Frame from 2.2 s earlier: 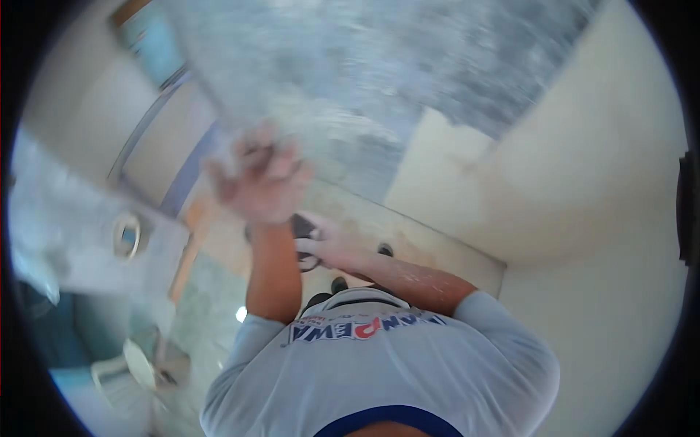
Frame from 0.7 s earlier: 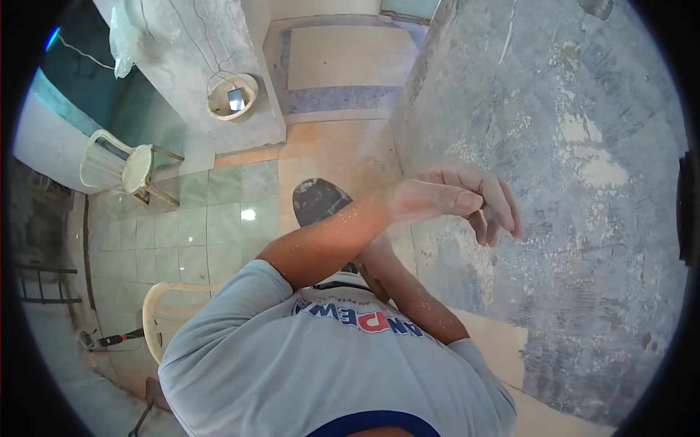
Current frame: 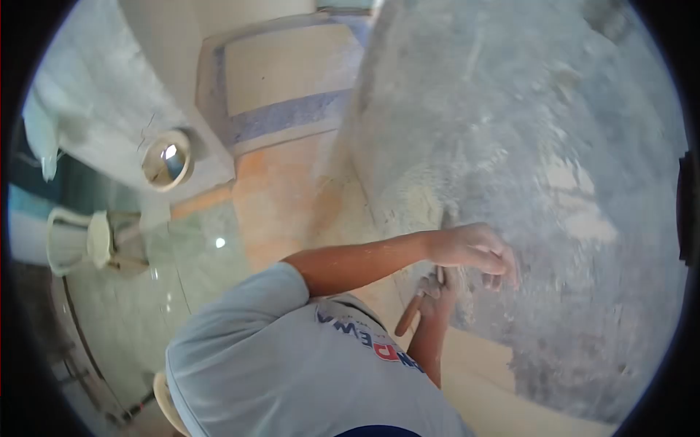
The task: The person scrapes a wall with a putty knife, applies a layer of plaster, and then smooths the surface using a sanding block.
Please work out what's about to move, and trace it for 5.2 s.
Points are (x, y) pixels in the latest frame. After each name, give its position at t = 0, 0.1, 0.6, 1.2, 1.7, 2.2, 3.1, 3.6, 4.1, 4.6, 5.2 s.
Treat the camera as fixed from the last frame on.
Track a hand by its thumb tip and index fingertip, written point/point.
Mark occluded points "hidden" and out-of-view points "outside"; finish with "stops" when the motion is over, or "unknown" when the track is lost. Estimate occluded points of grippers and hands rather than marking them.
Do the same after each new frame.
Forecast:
dark oval-bladed trowel with wooden handle: (441, 274) (447, 269) (405, 330) (396, 370) (379, 390) (372, 401) (486, 408) (478, 412) (479, 412) (498, 423) (514, 418)
left hand: (504, 269)/(507, 280) (506, 241)/(512, 240) (528, 135)/(534, 100) (292, 238)/(291, 232) (411, 220)/(416, 214) (395, 370)/(394, 366) (494, 400)/(483, 404) (480, 405)/(475, 411) (482, 406)/(477, 412) (501, 420)/(495, 424) (514, 413)/(512, 419)
right hand: (436, 268)/(438, 255) (447, 277)/(450, 265) (416, 272)/(419, 264) (427, 261)/(434, 256) (417, 366)/(424, 366) (377, 401)/(379, 401) (486, 416)/(485, 413) (482, 415)/(479, 414) (480, 416)/(480, 413) (498, 425)/(500, 421) (516, 421)/(518, 418)

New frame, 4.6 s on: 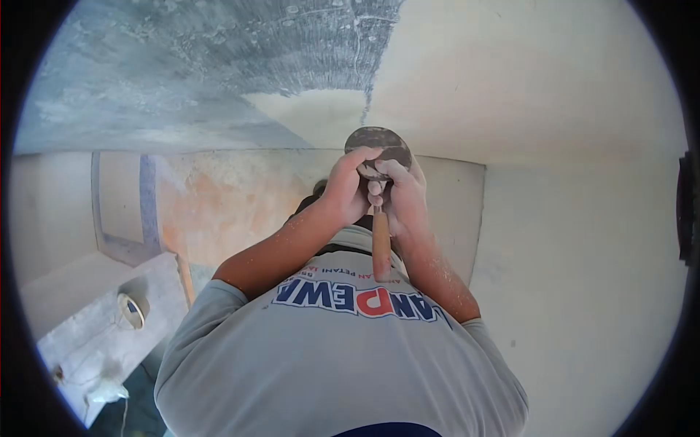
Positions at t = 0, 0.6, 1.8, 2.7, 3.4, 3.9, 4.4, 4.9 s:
dark oval-bladed trowel with wooden handle: (377, 160) (357, 131) (355, 155) (359, 153) (358, 147) (358, 140) stops
left hand: (377, 150)/(377, 166) (357, 124)/(358, 137) (355, 148)/(353, 157) (355, 138)/(358, 143) (355, 129)/(355, 140) (353, 125)/(351, 138) stops
right hand: (382, 161)/(382, 152) (359, 132)/(362, 121) (355, 162)/(361, 147) (366, 141)/(367, 142) (369, 127)/(368, 129) stops

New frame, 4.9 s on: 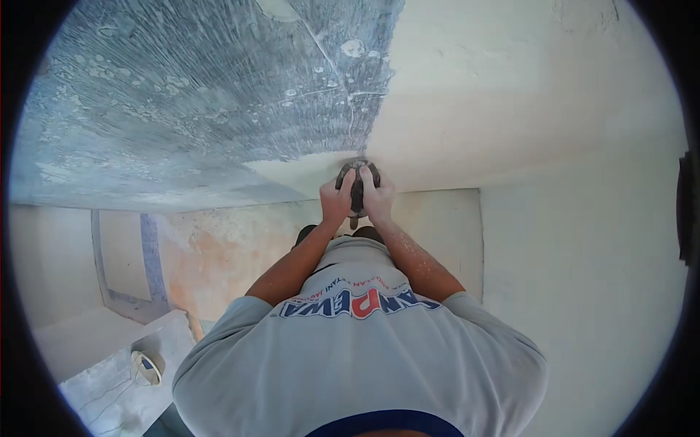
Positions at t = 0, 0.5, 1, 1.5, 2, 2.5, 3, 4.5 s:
dark oval-bladed trowel with wooden handle: (358, 188) (357, 180) (359, 192) (361, 169) (354, 188) (355, 188) (354, 186) (355, 181)
left hand: (351, 173)/(349, 186) (351, 165)/(350, 179) (354, 171)/(351, 182) (354, 153)/(351, 166) (353, 181)/(355, 188) (355, 175)/(354, 184) (352, 176)/(352, 187) (353, 169)/(350, 173)
right hand: (364, 170)/(363, 177) (365, 163)/(362, 168) (368, 167)/(365, 167) (370, 152)/(367, 152) (362, 170)/(361, 175) (362, 167)/(363, 169) (361, 169)/(360, 173) (363, 163)/(362, 165)

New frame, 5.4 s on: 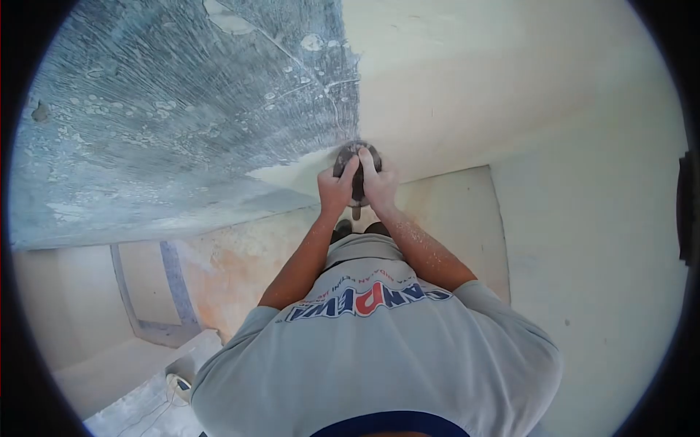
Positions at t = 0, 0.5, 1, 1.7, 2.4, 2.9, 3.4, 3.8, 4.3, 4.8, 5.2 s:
dark oval-bladed trowel with wooden handle: (358, 174) (355, 165) (355, 183) (355, 183) (355, 186) (356, 174) (358, 187) (360, 190) (358, 181) (352, 174) (352, 180)
right hand: (364, 153)/(363, 158) (363, 143)/(359, 149) (361, 169)/(359, 176) (358, 168)/(362, 177) (359, 165)/(362, 175) (362, 161)/(362, 168) (361, 168)/(362, 176) (363, 169)/(364, 174) (361, 161)/(362, 168) (357, 153)/(353, 157) (356, 159)/(354, 166)

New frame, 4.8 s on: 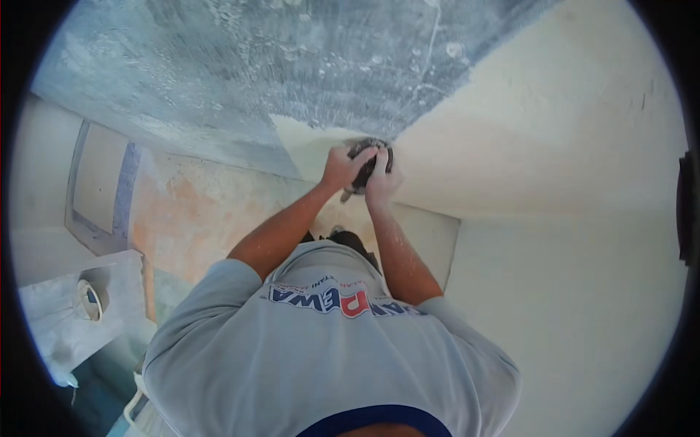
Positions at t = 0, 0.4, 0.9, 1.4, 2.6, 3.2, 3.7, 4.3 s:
dark oval-bladed trowel with wooden handle: (366, 167) (362, 172) (357, 186) (360, 175) (365, 169) (355, 188) (361, 172) (360, 181)
left hand: (371, 151)/(363, 157) (366, 158)/(358, 166) (364, 166)/(357, 172) (367, 155)/(359, 161) (367, 156)/(357, 164) (363, 162)/(355, 169) (370, 153)/(359, 160) (358, 169)/(360, 173)
right hand: (381, 152)/(374, 154) (377, 157)/(369, 162) (373, 166)/(369, 170) (377, 157)/(371, 161) (379, 156)/(375, 158) (374, 163)/(369, 171) (378, 156)/(373, 163) (375, 170)/(367, 177)

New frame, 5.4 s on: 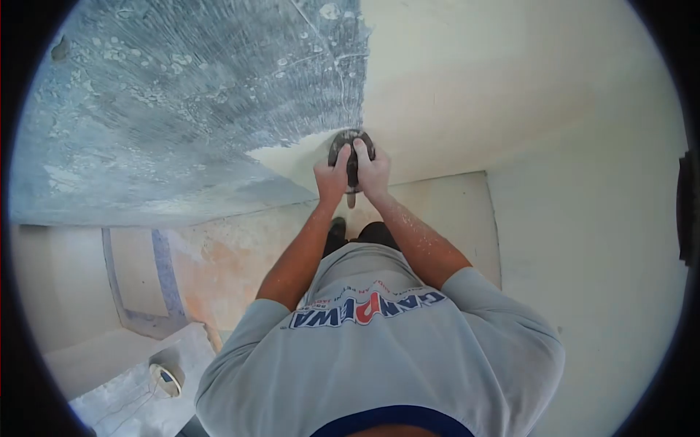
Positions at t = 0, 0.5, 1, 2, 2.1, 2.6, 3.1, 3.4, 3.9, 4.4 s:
dark oval-bladed trowel with wooden handle: (352, 162) (354, 179) (346, 169) (348, 160) (342, 178) (348, 160) (360, 155) (360, 153) (361, 153) (353, 176)
left hand: (346, 149)/(348, 157) (347, 161)/(348, 172) (340, 152)/(339, 163) (344, 145)/(338, 153) (340, 158)/(335, 163) (347, 140)/(344, 150) (353, 141)/(352, 153) (353, 140)/(353, 151) (354, 141)/(354, 155) (343, 149)/(343, 158)
right hand: (358, 144)/(357, 150) (359, 157)/(359, 163) (352, 146)/(352, 153) (357, 139)/(348, 149) (354, 151)/(347, 156) (359, 138)/(354, 145) (367, 134)/(364, 144) (367, 134)/(365, 144) (368, 132)/(368, 140) (357, 146)/(357, 150)

